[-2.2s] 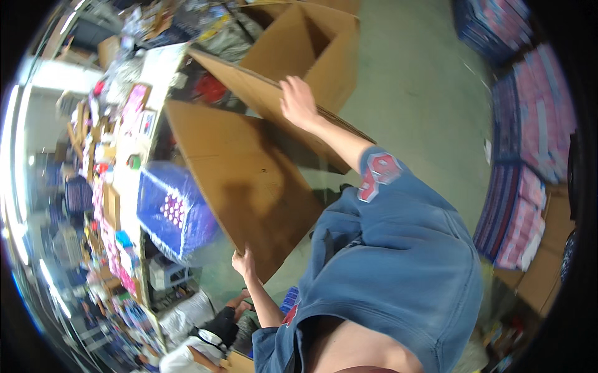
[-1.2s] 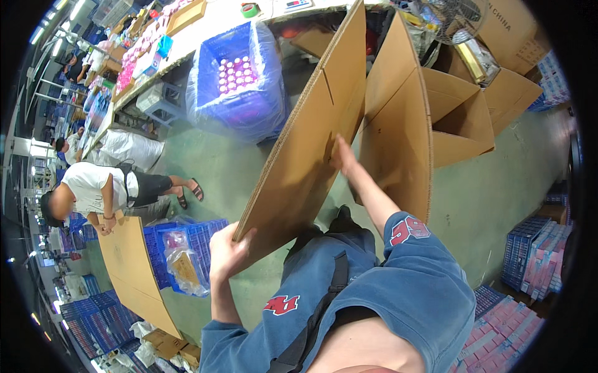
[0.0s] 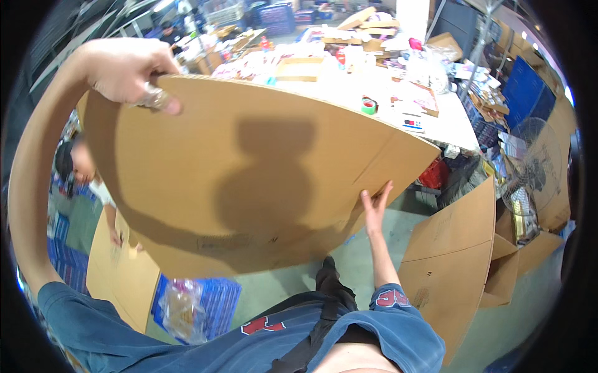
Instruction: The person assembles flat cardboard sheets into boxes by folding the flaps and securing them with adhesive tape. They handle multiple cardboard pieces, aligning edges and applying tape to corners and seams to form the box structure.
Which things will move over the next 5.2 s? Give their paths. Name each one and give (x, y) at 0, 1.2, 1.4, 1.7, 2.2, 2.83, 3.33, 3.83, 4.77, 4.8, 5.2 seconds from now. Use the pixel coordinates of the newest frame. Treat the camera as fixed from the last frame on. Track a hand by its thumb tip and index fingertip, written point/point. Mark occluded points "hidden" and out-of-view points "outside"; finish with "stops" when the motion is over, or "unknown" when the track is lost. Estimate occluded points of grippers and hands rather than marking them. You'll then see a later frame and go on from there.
flattened cardboard box with toy logo: (257, 173) (311, 176) (309, 194) (307, 211) (303, 198) (305, 177) stops
small brown tape patch: hidden (233, 162) (233, 162) (233, 162) (233, 162) (239, 200) (249, 204) (240, 205) (286, 197) (286, 198) (280, 187)
left hand: (175, 116)/(172, 97) (283, 158)/(278, 144) (285, 163)/(282, 151) (255, 245)/(240, 238) (255, 269)/(268, 270) (281, 264)/(287, 271) (246, 233)/(252, 244) (231, 207)/(237, 210) (245, 213)/(241, 211) (252, 211)/(246, 207) (272, 183)/(268, 178)
right hand: (364, 193)/(390, 182) (364, 161)/(388, 160) (365, 161)/(388, 159) (361, 167)/(377, 160) (360, 254)/(367, 236) (250, 201)/(253, 206) (256, 200)/(258, 203) (241, 198)/(245, 204) (288, 197)/(281, 193) (288, 196)/(281, 195) (303, 173)/(297, 184)

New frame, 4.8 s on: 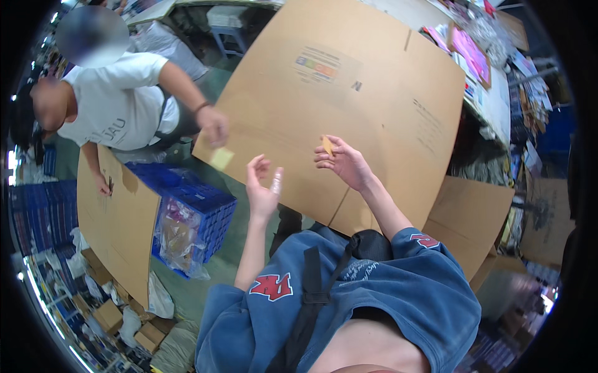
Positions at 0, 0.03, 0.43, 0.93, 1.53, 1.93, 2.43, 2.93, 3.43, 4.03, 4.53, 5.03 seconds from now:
small brown tape patch: (327, 145) (328, 149) (328, 136) (343, 106) (368, 95) (364, 92) (362, 94) (362, 94) (361, 93) stops
left hand: (270, 161)/(263, 156) (281, 163)/(273, 154) (319, 132)/(311, 120) (315, 107)/(323, 96) (319, 112)/(308, 92) (317, 121)/(310, 100) (318, 120)/(311, 98) unknown
right hand: (333, 150)/(322, 138) (335, 151)/(322, 142) (366, 130)/(347, 134) (347, 116)/(341, 118) (372, 96)/(370, 100) (369, 90)/(369, 95) (367, 92)/(367, 97) (367, 93)/(368, 98) (368, 94)/(377, 97) (373, 110)/(394, 104) (423, 210)/(423, 220) (426, 209)/(418, 213)

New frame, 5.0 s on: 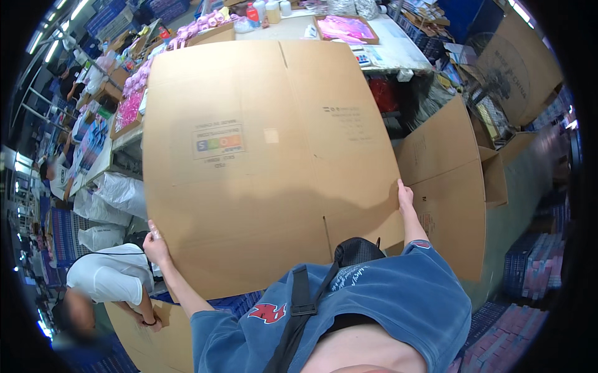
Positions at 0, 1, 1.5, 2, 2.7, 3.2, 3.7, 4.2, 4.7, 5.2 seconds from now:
flattened cardboard box with toy logo: (266, 163) (145, 228) (127, 270) (102, 182) (292, 280) (334, 179) (318, 187) (309, 173) (292, 165) (282, 164)
right hand: (399, 180)/(397, 188) (304, 173)/(304, 187) (269, 210)/(263, 227) (280, 143)/(255, 158) (476, 213)/(441, 198) (424, 189)/(420, 188) (405, 160)/(407, 162) (368, 182)/(373, 166) (309, 192)/(305, 170) (256, 234)/(257, 226)

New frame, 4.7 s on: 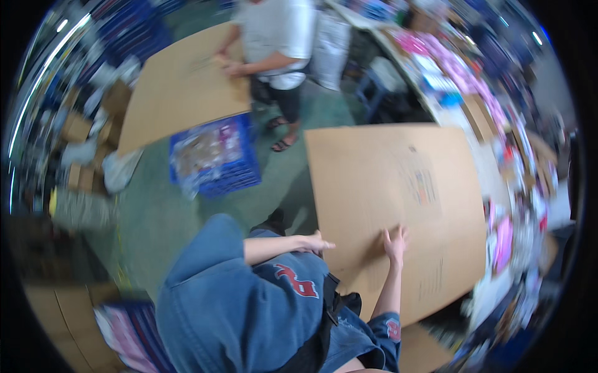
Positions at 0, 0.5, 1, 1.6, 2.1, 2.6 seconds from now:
small brown tape patch: hidden (256, 112) (262, 123) (272, 116) (268, 122) (255, 136)
left hand: (332, 245)/(322, 234) (255, 140)/(265, 146) (250, 134)/(254, 127) (245, 137)/(248, 131) (239, 117)/(244, 120) (244, 114)/(251, 119)
right hand: (382, 234)/(399, 228) (349, 187)/(353, 188) (261, 128)/(264, 117) (269, 103)/(272, 103) (262, 115)/(263, 111) (260, 128)/(258, 118)

